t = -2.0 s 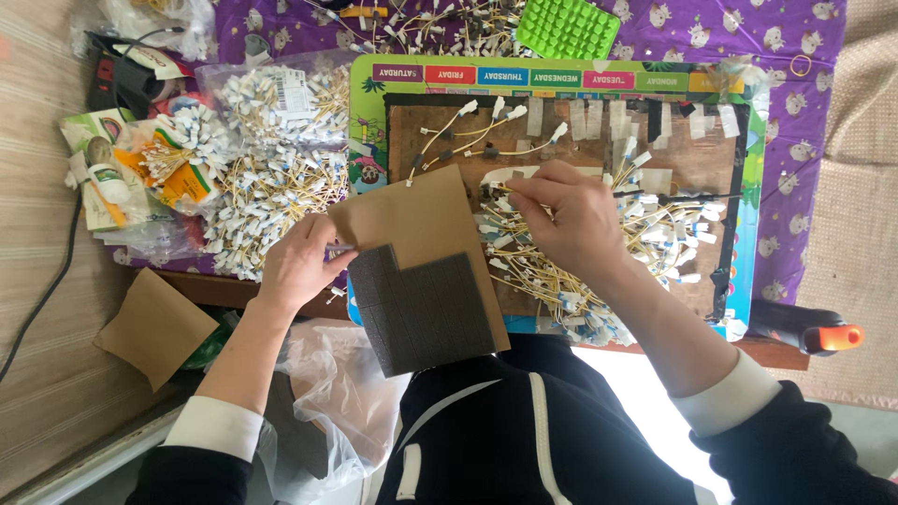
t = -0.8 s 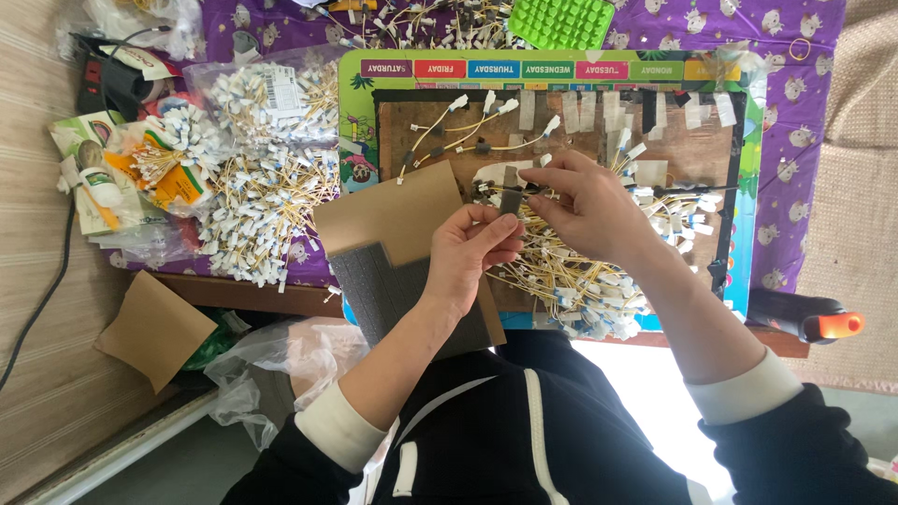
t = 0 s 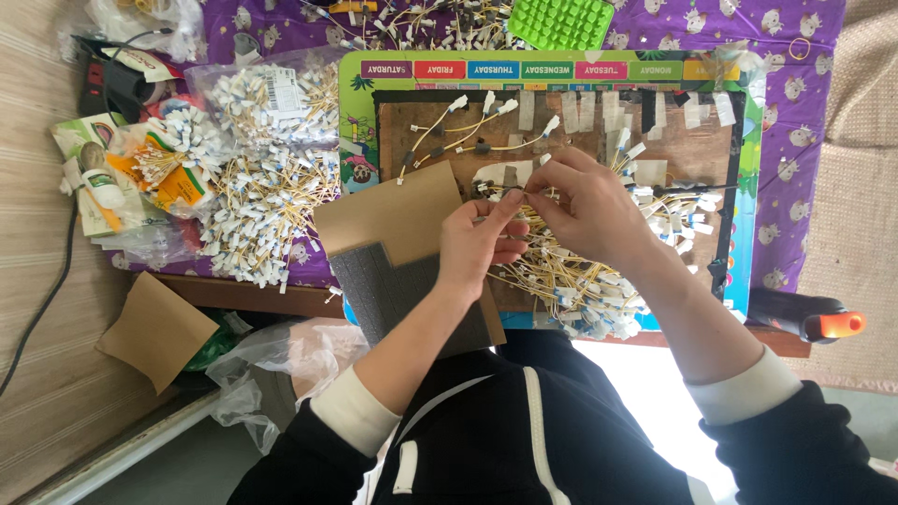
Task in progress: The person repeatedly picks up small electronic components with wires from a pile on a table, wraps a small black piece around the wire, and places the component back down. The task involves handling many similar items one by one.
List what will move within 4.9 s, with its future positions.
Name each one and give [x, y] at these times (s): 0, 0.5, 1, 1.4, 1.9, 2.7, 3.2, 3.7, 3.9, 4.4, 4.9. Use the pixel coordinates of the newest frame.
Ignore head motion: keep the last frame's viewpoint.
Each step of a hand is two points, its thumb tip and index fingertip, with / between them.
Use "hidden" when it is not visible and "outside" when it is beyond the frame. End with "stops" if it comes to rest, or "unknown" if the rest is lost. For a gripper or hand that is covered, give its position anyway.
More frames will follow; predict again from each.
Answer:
yellow wire with white connectors: [523, 195] [529, 205] [526, 223] [537, 224] hidden hidden hidden hidden hidden hidden hidden
small black foam strip: [511, 198] [516, 195] [515, 219] [526, 226] hidden hidden hidden hidden hidden hidden hidden
yellow wire with white connectors: hidden hidden hidden hidden hidden [573, 203] [573, 182] [523, 179] [506, 180] [499, 190] [510, 185]
left hand: [512, 197]/[511, 218] [472, 171]/[514, 191] [474, 186]/[505, 186] [509, 238]/[519, 187] [481, 147]/[486, 132] [499, 242]/[511, 227] [511, 258]/[521, 240] [504, 277]/[514, 258] [484, 283]/[494, 264] [377, 264]/[380, 248] [374, 267]/[378, 245]
right hand: [531, 199]/[534, 189] [542, 210]/[539, 202] [540, 235]/[539, 227] [546, 231]/[550, 236] [576, 189]/[570, 172] [562, 199]/[570, 195] [572, 189]/[566, 195] [519, 182]/[517, 174] [509, 177]/[505, 170] [497, 186]/[497, 183] [516, 196]/[518, 171]

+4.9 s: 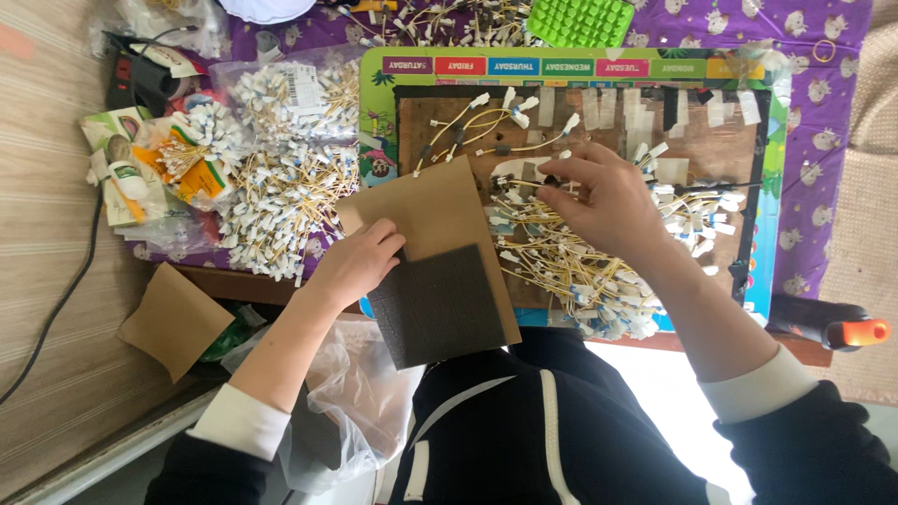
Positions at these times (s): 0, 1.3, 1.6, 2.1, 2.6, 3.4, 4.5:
yellow wire with white connectors: [536, 184] [532, 186] [532, 186] [534, 188] [538, 188] [544, 190] [564, 208]
small black foam strip: hidden hidden [385, 262] [459, 226] [525, 197] [528, 195] [553, 205]
left hand: [395, 263]/[399, 241] [390, 262]/[386, 252] [390, 266]/[382, 256] [452, 244]/[453, 226] [517, 209]/[517, 207] [526, 206]/[521, 207] [523, 195]/[547, 195]
right hand: [542, 195]/[544, 171] [548, 196]/[544, 178] [548, 197]/[544, 179] [549, 197]/[543, 180] [550, 197]/[544, 180] [551, 198]/[544, 180] [567, 218]/[567, 208]

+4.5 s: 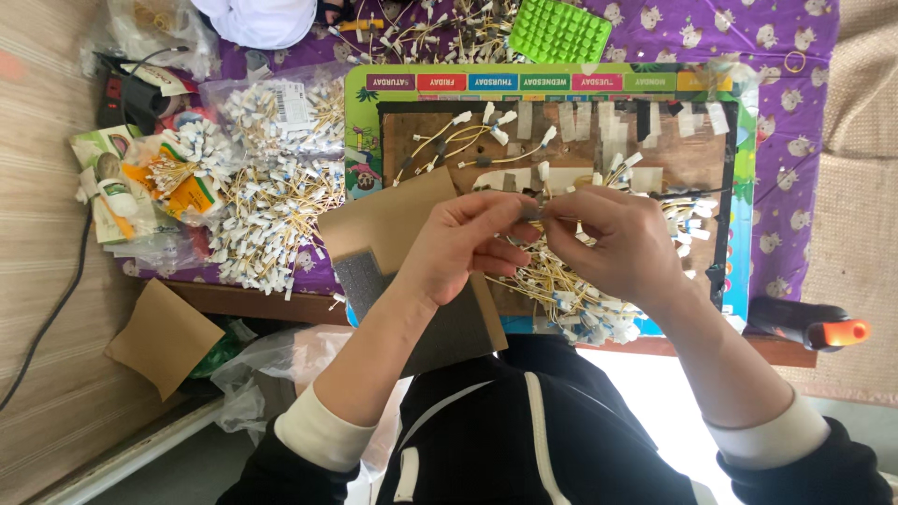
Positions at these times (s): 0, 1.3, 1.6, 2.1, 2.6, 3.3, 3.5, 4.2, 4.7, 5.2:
yellow wire with white connectors: [542, 215] [547, 226] [559, 229] [552, 232] [426, 123] [423, 130] stops
small black foam strip: [530, 212] [535, 220] [545, 233] [461, 178] [409, 143] [395, 157] stops
left hand: [504, 202]/[529, 201] [493, 196]/[530, 202] [526, 243]/[546, 214] [540, 249]/[544, 230] [392, 147]/[395, 130] [364, 282]/[369, 254] [365, 284]/[358, 266] [487, 225]/[481, 222] [492, 209]/[488, 214] [492, 201]/[495, 228]
right hand: [549, 223]/[548, 214] [555, 238]/[553, 230] [563, 240]/[562, 236] [555, 238]/[550, 246] [538, 242]/[539, 238] [514, 195]/[515, 187] [496, 190]/[497, 184] [515, 195]/[514, 180] [514, 195]/[512, 180] [516, 192]/[520, 184]

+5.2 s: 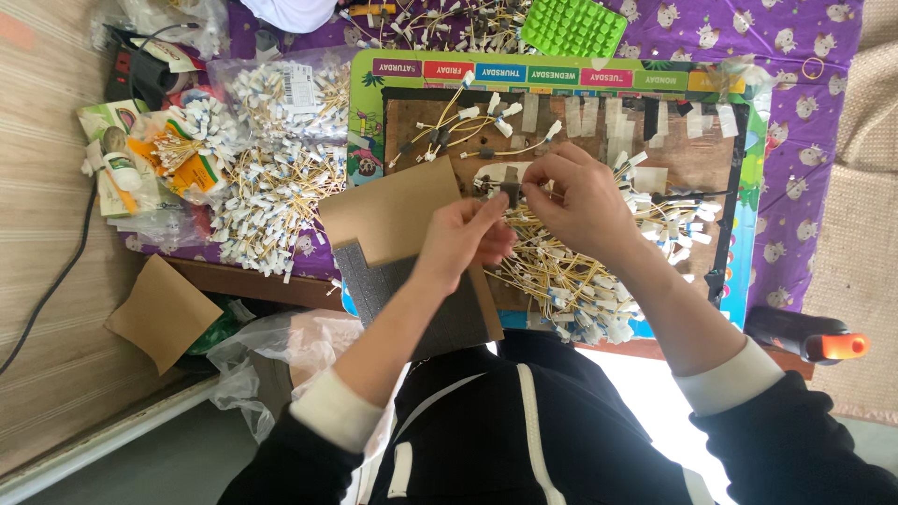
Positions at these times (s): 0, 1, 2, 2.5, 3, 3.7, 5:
yellow wire with white connectors: [521, 187] [525, 208] [520, 184] [437, 115] hidden hidden hidden
small black foam strip: [509, 192] [513, 202] [510, 185] [418, 137] hidden hidden hidden
small black foam strip: hidden hidden hidden hidden hidden [391, 226] [509, 192]
left hand: [502, 196]/[503, 224] [488, 192]/[508, 176] [503, 200]/[510, 176] [401, 152]/[404, 129] [358, 271]/[361, 238] [393, 253]/[376, 239] [499, 206]/[497, 201]
right hand: [527, 188]/[531, 181] [535, 213]/[535, 205] [538, 201]/[526, 206] [548, 221]/[550, 212] [521, 193]/[515, 183] [513, 190]/[508, 183] [527, 196]/[531, 183]

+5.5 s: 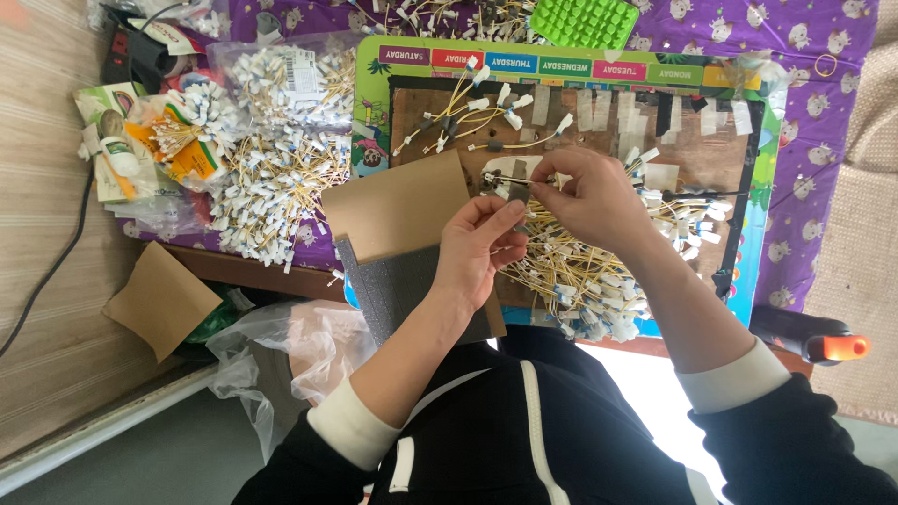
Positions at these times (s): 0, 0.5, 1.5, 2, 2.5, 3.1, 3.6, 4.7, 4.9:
yellow wire with white connectors: [528, 181] [530, 183] [542, 200] [544, 205] [552, 212] [551, 215] [460, 86] hidden hidden
small black foam strip: [518, 196] [518, 187] [530, 208] [531, 205] [536, 210] [540, 215] hidden hidden hidden
left hand: [513, 207]/[507, 213] [516, 194]/[509, 201] [507, 182]/[528, 190] [531, 218]/[520, 187] [510, 199]/[524, 154] [540, 230]/[549, 166] [455, 94]/[457, 77] [357, 270]/[337, 260] [357, 270]/[333, 248]
right hand: [535, 189]/[540, 180] [534, 190]/[540, 180] [555, 205]/[549, 193] [556, 211]/[554, 203] [555, 218]/[560, 215] [560, 220]/[561, 221] [606, 206]/[595, 196] [506, 181]/[507, 172] [514, 185]/[514, 177]

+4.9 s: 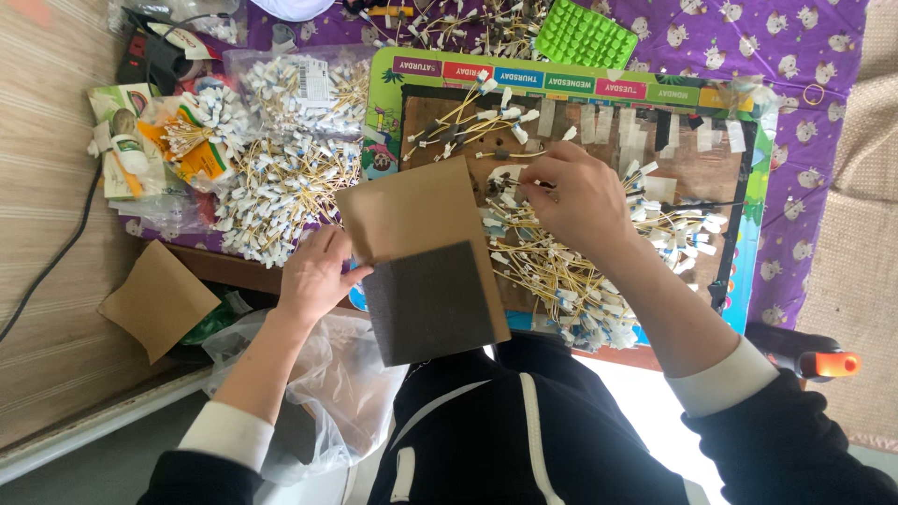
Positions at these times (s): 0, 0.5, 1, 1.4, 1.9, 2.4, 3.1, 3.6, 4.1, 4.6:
yellow wire with white connectors: [521, 184] [533, 184] [541, 185] [544, 189] [557, 203] [558, 210] [475, 100] [439, 94] stops
left hand: [366, 271]/[344, 248] [514, 213]/[515, 204] [517, 206]/[515, 202] [517, 198]/[515, 207] [525, 187]/[544, 195] [503, 171]/[532, 167] [485, 122]/[486, 111] [442, 265]/[455, 235] [458, 268]/[460, 252] [500, 239]/[489, 230]
right hand: [526, 191]/[527, 183] [541, 196]/[543, 173] [543, 197]/[546, 180] [547, 191]/[552, 185] [563, 207]/[564, 200] [563, 219]/[567, 214] [592, 191]/[585, 181] [526, 247]/[525, 242] [532, 181]/[533, 173] [532, 196]/[537, 193]

